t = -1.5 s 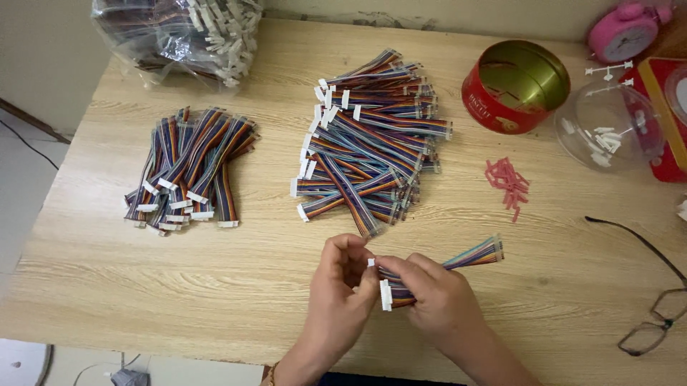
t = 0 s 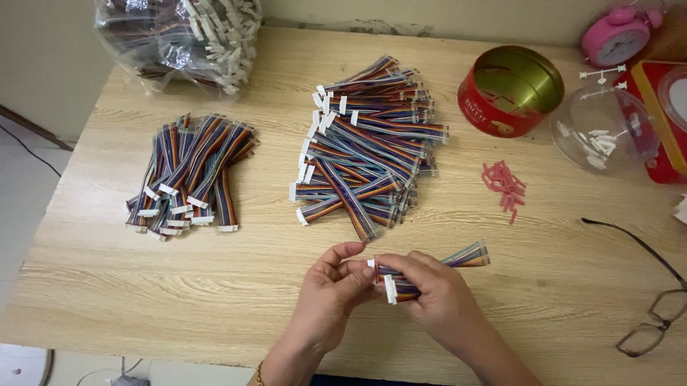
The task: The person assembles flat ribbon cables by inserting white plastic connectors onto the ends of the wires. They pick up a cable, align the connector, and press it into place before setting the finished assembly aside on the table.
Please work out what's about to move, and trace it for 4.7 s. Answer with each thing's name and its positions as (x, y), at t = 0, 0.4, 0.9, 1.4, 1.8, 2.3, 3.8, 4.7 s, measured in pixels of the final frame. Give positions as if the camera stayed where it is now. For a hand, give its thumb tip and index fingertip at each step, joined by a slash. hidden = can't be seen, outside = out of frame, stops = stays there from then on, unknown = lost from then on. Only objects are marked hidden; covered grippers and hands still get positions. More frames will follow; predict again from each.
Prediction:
rainbow ribbon cable with white connector: (432, 263) (433, 260) (416, 258) (413, 262) (394, 272) (391, 275) (388, 275) (391, 300)
rainbow ribbon cable with thick white connector: (406, 289) (403, 283) (401, 273) (419, 282) (414, 278) (408, 281) (405, 279) (533, 214)
left hand: (366, 268)/(362, 248) (366, 265)/(364, 247) (362, 269)/(365, 255) (374, 284)/(378, 272) (371, 273)/(377, 260) (367, 276)/(374, 263) (368, 278)/(375, 265) (317, 158)/(310, 146)
right hand: (388, 295)/(380, 257) (389, 295)/(379, 252) (389, 280)/(401, 277) (392, 287)/(405, 288) (392, 281)/(406, 282) (389, 287)/(405, 285) (387, 284)/(402, 285) (516, 215)/(524, 216)

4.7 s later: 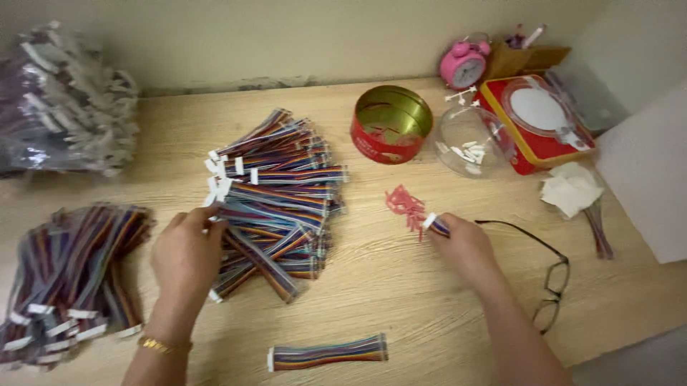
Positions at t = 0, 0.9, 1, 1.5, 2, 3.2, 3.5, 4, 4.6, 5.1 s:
rainbow ribbon cable with thick white connector: (442, 228) (447, 264) (436, 275) (333, 328) (328, 332) (327, 354) (329, 361) (327, 351) (326, 347) (332, 328)
rainbow ribbon cable with white connector: (258, 261) (267, 281) (265, 275) (333, 276) (342, 286) (367, 298) (367, 306) (364, 302) (364, 301) (340, 294)
left hand: (223, 224)/(213, 212) (212, 268)/(209, 254) (213, 275)/(211, 253) (271, 308)/(275, 291) (300, 322)/(294, 300) (299, 329)/(289, 298) (299, 335)/(283, 310) (297, 326)/(280, 309) (295, 325)/(284, 303) (282, 314)/(277, 297)
right hand: (429, 234)/(436, 232) (423, 251)/(423, 241) (408, 257)/(405, 239) (320, 344)/(299, 298) (338, 335)/(293, 307) (331, 362)/(300, 319) (336, 354)/(298, 326) (334, 352)/(297, 313) (315, 362)/(297, 314) (307, 370)/(304, 292)

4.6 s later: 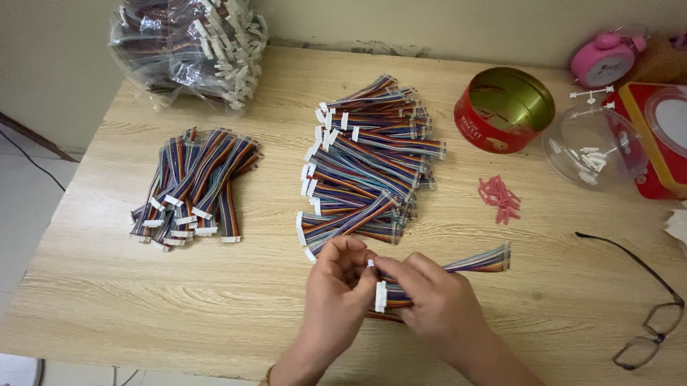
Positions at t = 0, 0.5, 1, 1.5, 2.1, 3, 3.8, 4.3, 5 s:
rainbow ribbon cable with thick white connector: (399, 296) (416, 277) (421, 281) (423, 285) (425, 288) (413, 279) (404, 280) (402, 280) (509, 261)
rainbow ribbon cable with white connector: (443, 267) (421, 255) (419, 253) (415, 262) (416, 269) (384, 285) (376, 280) (396, 273) (417, 260)
left hand: (372, 271)/(366, 249) (360, 260)/(356, 245) (370, 276)/(371, 260) (374, 281)/(380, 267) (374, 290)/(383, 278) (364, 278)/(375, 264) (364, 278)/(367, 260) (373, 282)/(371, 265) (350, 263)/(345, 248)
right hand: (385, 308)/(380, 258) (385, 306)/(394, 238) (390, 283)/(409, 283) (390, 285)/(402, 281) (391, 293)/(405, 286) (391, 287)/(407, 286) (380, 301)/(375, 264) (378, 306)/(377, 270) (478, 242)/(478, 235)

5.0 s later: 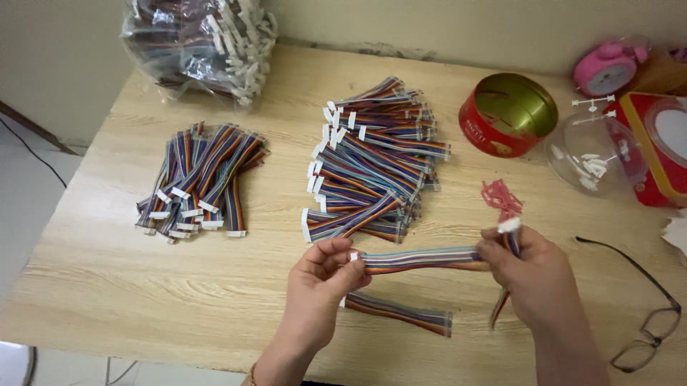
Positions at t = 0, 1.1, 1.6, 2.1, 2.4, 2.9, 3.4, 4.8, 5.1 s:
rainbow ribbon cable with thick white connector: (511, 263) (424, 343) (429, 346) (420, 320) (415, 314) (415, 312) (415, 315) (398, 326) (400, 327)
rainbow ribbon cable with white connector: (421, 259) (459, 308) (464, 309) (451, 294) (444, 290) (440, 290) (440, 291) (444, 302) (445, 301)
left hand: (356, 261)/(351, 246) (383, 317)/(368, 281) (377, 312)/(372, 284) (378, 292)/(376, 273) (373, 290)/(373, 274) (372, 296)/(372, 279) (372, 293)/(376, 279) (376, 304)/(369, 276) (376, 308)/(372, 284)
right hand: (481, 244)/(481, 237) (408, 346)/(390, 310) (405, 356)/(398, 314) (409, 328)/(395, 289) (391, 324)/(390, 287) (392, 327)/(387, 290) (398, 333)/(386, 289) (397, 327)/(379, 288) (387, 335)/(379, 289)

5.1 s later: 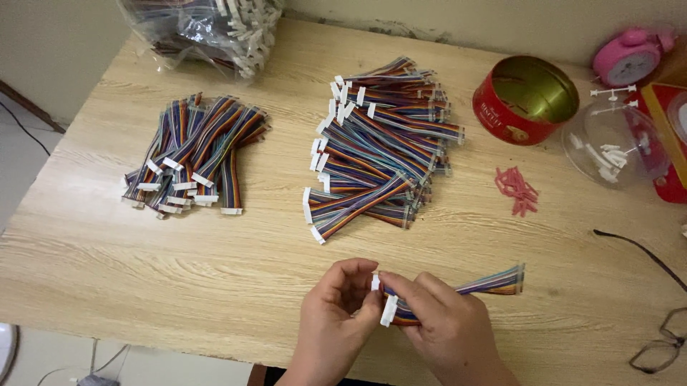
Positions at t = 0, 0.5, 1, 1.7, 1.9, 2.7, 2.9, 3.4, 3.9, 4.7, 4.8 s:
rainbow ribbon cable with thick white connector: (406, 313) (397, 317) (399, 317) (396, 315) (396, 311) (423, 290) stops
rainbow ribbon cable with white connector: (454, 288) (454, 297) (456, 297) (451, 295) (449, 290) (436, 261) (432, 257) (418, 260) (422, 267) stops
left hand: (379, 293)/(377, 269) (375, 285)/(364, 263) (379, 287)/(367, 257) (376, 284)/(364, 260) (375, 281)/(365, 264) (367, 279)/(370, 264) (370, 283)/(371, 268) (379, 300)/(383, 288) (380, 299)/(386, 284) stops
right hand: (391, 322)/(385, 272) (401, 317)/(381, 271) (395, 313)/(385, 273) (394, 321)/(382, 269) (390, 320)/(379, 262) (394, 293)/(414, 291) (393, 292)/(414, 289) (392, 303)/(413, 304) (397, 304)/(414, 300) (399, 303)/(414, 306) (395, 299)/(411, 303)

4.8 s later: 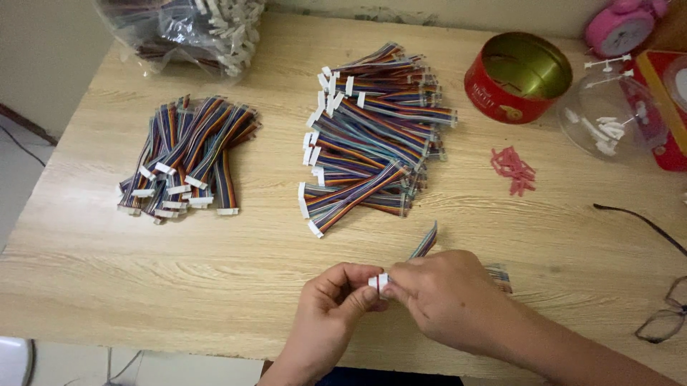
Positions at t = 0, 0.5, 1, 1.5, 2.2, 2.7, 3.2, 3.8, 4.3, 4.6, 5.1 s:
rainbow ribbon cable with thick white connector: (416, 282) (419, 282) (417, 280) (400, 261) (406, 270) (406, 270) (402, 277) (441, 254) (528, 285) (514, 321) (431, 274)
rainbow ribbon cable with white connector: (412, 256) (417, 259) (374, 283) (390, 274) (379, 277) (380, 276) (426, 246) (395, 259) (416, 257) (409, 272) (439, 219)
left hand: (374, 289)/(381, 278) (373, 291)/(381, 283) (371, 284)/(380, 274) (359, 269)/(371, 257) (365, 274)/(369, 259) (364, 271)/(369, 260) (374, 273)/(377, 260) (358, 263)/(361, 249) (348, 247)/(349, 233) (351, 242)/(350, 228) (363, 251)/(366, 238)
right hand: (385, 291)/(402, 295) (387, 298)/(400, 298) (388, 289)/(403, 290) (387, 298)/(387, 263) (386, 296)/(372, 261) (379, 297)/(374, 261) (392, 302)/(371, 256) (425, 274)/(428, 210) (487, 267)/(490, 264) (450, 310)/(451, 301) (395, 267)/(394, 238)

